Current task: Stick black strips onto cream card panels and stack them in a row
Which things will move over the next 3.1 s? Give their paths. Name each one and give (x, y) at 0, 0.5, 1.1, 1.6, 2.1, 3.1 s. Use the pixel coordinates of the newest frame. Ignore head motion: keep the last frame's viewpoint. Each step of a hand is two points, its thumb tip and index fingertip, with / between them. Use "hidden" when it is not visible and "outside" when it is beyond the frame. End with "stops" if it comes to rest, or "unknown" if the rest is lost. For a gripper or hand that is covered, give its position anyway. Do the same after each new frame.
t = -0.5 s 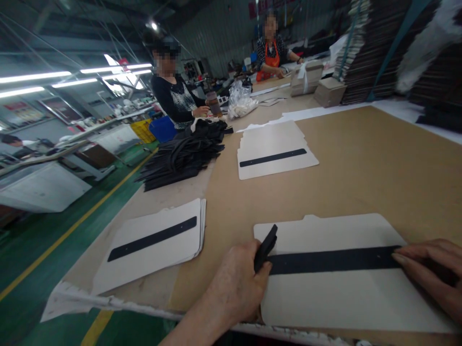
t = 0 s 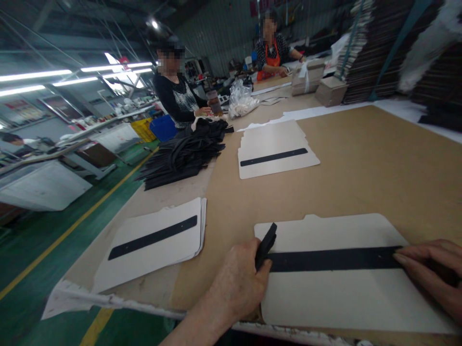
cream card panel: (339, 273) (339, 273) (331, 269) (329, 244) (325, 210) (276, 170)
black strip: (332, 259) (334, 258) (325, 253) hidden hidden (275, 164)
bunch of black strips: (265, 247) (216, 300) (218, 288) (206, 279) (190, 267) (209, 186)
left hand: (267, 260)/(263, 259) (263, 273)/(273, 259) (263, 282)/(285, 252) unknown

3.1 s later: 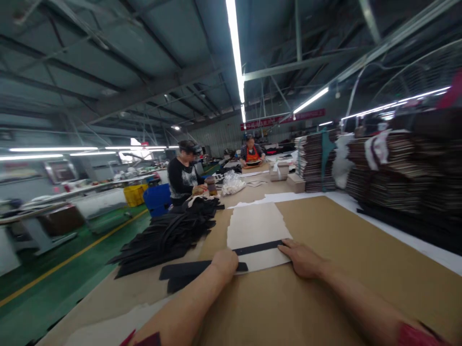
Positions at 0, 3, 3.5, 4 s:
cream card panel: (261, 254) hidden (257, 243) (257, 243)
black strip: (260, 247) hidden (252, 239) (252, 239)

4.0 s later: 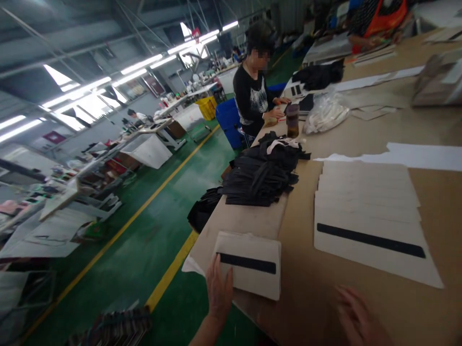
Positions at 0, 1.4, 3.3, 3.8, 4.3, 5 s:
cream card panel with black strip: (248, 264) (243, 259) (352, 247) (366, 254) stops
cream card panel with black strip: hidden hidden hidden (248, 262) (248, 263) (236, 238)
right hand: (327, 295)/(324, 282) (276, 256)/(279, 247) (384, 242)/(387, 233) (304, 249)/(304, 242) (276, 254)/(280, 246) unknown

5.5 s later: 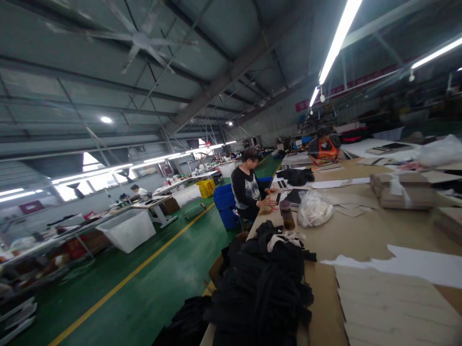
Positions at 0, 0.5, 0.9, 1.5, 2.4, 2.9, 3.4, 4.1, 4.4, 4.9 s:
right hand: (274, 311)/(268, 309) outside outside outside outside outside unknown

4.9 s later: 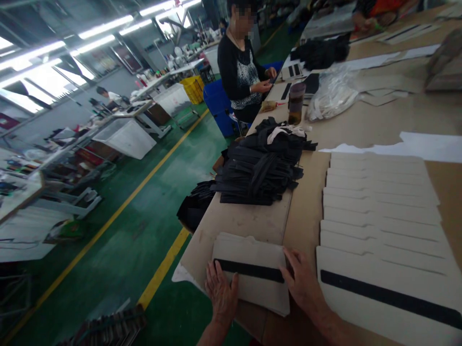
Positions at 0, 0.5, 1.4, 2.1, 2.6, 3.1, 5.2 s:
cream card panel with black strip: (249, 273) (268, 283) hidden (391, 321) (391, 321) (391, 321) hidden
cream card panel with black strip: hidden (250, 268) (250, 268) (250, 268) (251, 274) (247, 271) (399, 345)
left hand: (232, 274)/(216, 263) (222, 278)/(212, 264) (325, 337)/(327, 302) (231, 267)/(215, 256) (231, 268)/(216, 256) (222, 269)/(213, 257) (223, 272)/(214, 258)
right hand: (283, 264)/(283, 249) (294, 284)/(290, 270) unknown

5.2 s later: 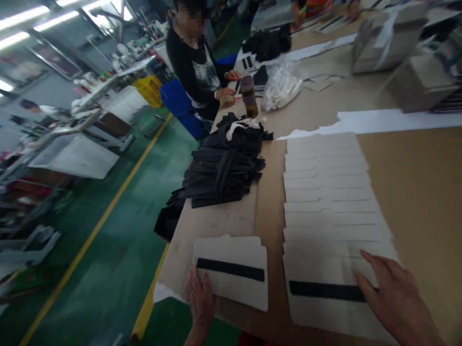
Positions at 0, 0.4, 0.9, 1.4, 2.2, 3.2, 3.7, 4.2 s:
cream card panel with black strip: (231, 272) (230, 272) (231, 283) (348, 316) (348, 323) hidden hidden hidden
cream card panel with black strip: hidden hidden (226, 256) (226, 256) (225, 270) (337, 341) (338, 338) outside
right hand: (349, 271)/(353, 252) (260, 264)/(261, 249) (259, 278)/(257, 264) (389, 300)/(377, 276) (255, 264)/(257, 243) (391, 335)/(378, 307) (372, 323)/(385, 304) (250, 265)/(257, 247)

